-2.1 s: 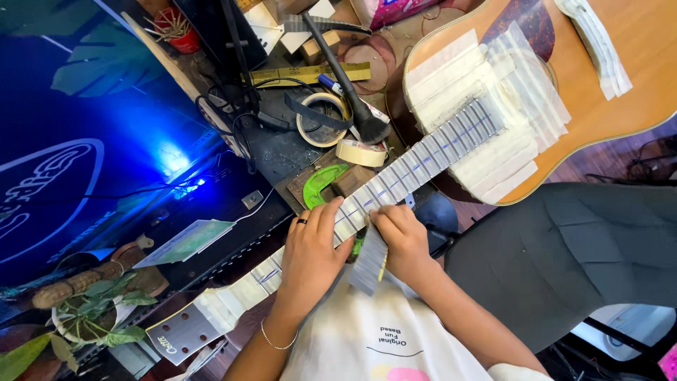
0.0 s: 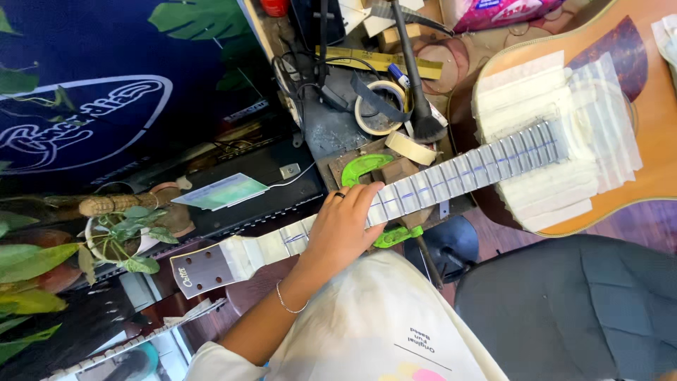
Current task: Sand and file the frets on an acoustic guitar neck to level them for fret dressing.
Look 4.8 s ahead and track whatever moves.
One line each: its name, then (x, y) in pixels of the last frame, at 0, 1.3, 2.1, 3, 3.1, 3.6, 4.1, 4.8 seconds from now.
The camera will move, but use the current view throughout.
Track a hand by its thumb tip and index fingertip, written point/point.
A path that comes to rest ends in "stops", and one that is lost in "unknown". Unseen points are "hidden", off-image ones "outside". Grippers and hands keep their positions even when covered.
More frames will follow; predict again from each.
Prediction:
folded grey sandpaper strip with yellow backing: hidden (382, 252) (375, 227) (372, 211) (385, 243) (486, 248) (464, 254) (425, 237)

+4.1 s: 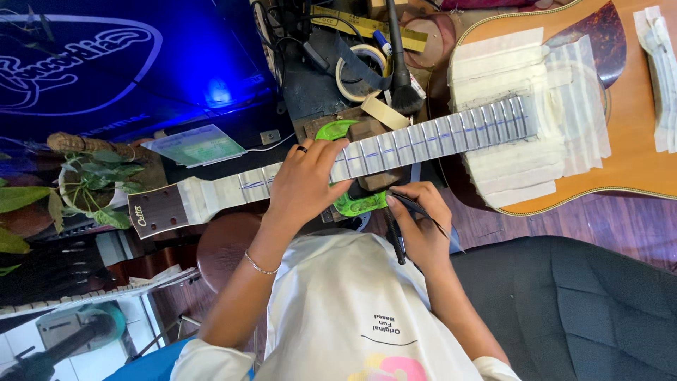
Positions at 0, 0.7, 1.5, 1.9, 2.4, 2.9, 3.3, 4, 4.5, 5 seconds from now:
folded grey sandpaper strip with yellow backing: (419, 213) (382, 191) (360, 205) (433, 197) (420, 158) (414, 188) (426, 223) (437, 238) (429, 204) (453, 220)
left hand: (347, 182)/(346, 143) (347, 183)/(344, 140) (342, 177)/(342, 138) (348, 179)/(343, 139) (346, 152)/(339, 129) (349, 166)/(348, 147) (375, 191)/(372, 176) (379, 222)/(370, 203) (382, 237)/(383, 234) (385, 215)/(382, 188)
right hand: (391, 197)/(394, 191) (363, 173)/(369, 174) (364, 166)/(368, 172) (382, 170)/(384, 180) (351, 160)/(363, 126) (348, 177)/(358, 145) (374, 218)/(390, 190) (370, 218)/(380, 184) (390, 214)/(390, 212) (393, 203)/(389, 210)

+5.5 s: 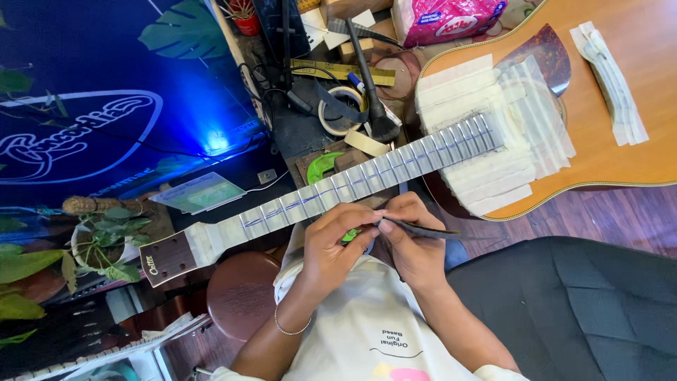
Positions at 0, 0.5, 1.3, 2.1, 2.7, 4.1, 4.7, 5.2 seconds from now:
folded grey sandpaper strip with yellow backing: (425, 230) (416, 229) (369, 243) (359, 228) (343, 209) (335, 193) (341, 228) (340, 228)
left hand: (379, 228)/(380, 213) (366, 221)/(366, 211) (340, 232)/(338, 203) (321, 210)/(312, 176) (318, 205)/(311, 176) (319, 214)/(312, 178) stops
right hand: (381, 222)/(384, 217) (371, 220)/(373, 213) (335, 225)/(343, 219) (342, 199)/(344, 197) (335, 194)/(339, 185) (338, 195)/(338, 178) (339, 201)/(345, 198) (335, 200)/(345, 199)

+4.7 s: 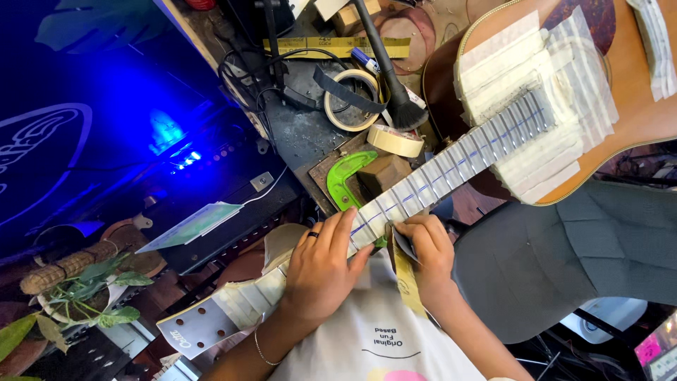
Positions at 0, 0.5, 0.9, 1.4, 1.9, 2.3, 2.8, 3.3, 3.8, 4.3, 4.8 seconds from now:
folded grey sandpaper strip with yellow backing: (404, 265) (404, 265) (404, 258) (403, 247) (409, 253) (396, 233) (398, 250) (398, 253) (400, 256) stops
right hand: (393, 232)/(397, 226) (390, 233)/(398, 226) (385, 224)/(395, 224) (384, 223)/(394, 223) (388, 230)/(398, 232) (376, 218)/(391, 220) (383, 233)/(395, 227) (384, 234)/(395, 228) (381, 237)/(396, 229) (382, 239)/(398, 232) (389, 228)/(396, 230)

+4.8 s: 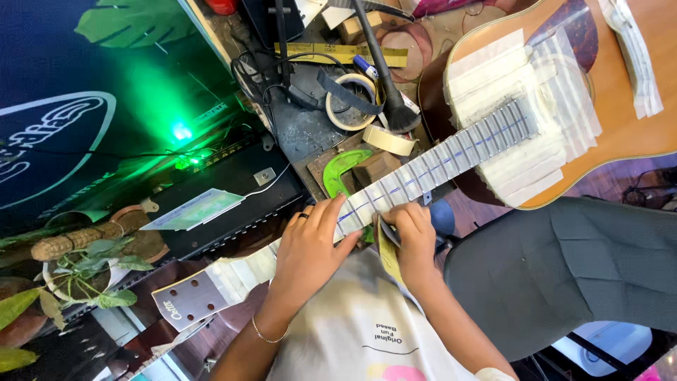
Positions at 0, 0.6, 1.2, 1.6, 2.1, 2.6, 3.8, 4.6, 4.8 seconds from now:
folded grey sandpaper strip with yellow backing: (388, 247) (383, 237) (350, 206) (383, 233) (379, 226) (407, 255) (358, 217) (354, 225) (367, 239)
right hand: (375, 221)/(382, 223) (367, 223)/(381, 221) (370, 211)/(374, 203) (367, 219)/(378, 219) (368, 218)/(379, 216) (386, 233)/(390, 231) (365, 203)/(370, 204) (372, 208)/(373, 206) (366, 215)/(376, 214)

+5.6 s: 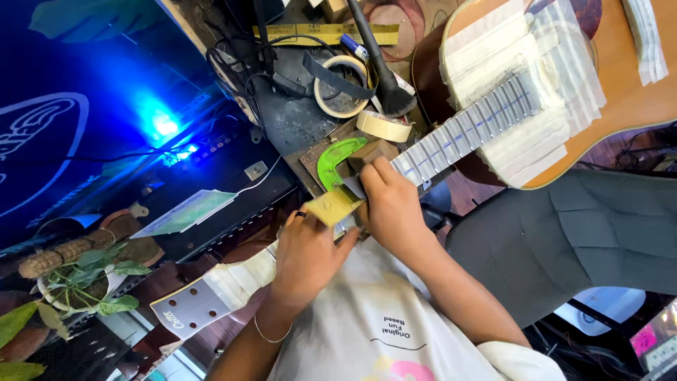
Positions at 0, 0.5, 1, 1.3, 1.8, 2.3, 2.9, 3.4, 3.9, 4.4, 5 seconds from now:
folded grey sandpaper strip with yellow backing: (338, 200) (342, 199) (348, 210) (370, 246) (370, 241) (361, 234) (344, 192) (342, 188) (407, 233) (414, 242) (382, 233)
right hand: (358, 194)/(370, 192) (363, 190)/(367, 189) (363, 193)/(367, 192) (379, 210)/(377, 209) (373, 209)/(378, 210) (375, 207)/(375, 206) (366, 191)/(369, 188) (368, 196)/(372, 189) (381, 222)/(386, 220) (378, 212)/(380, 212) (365, 206)/(371, 199)

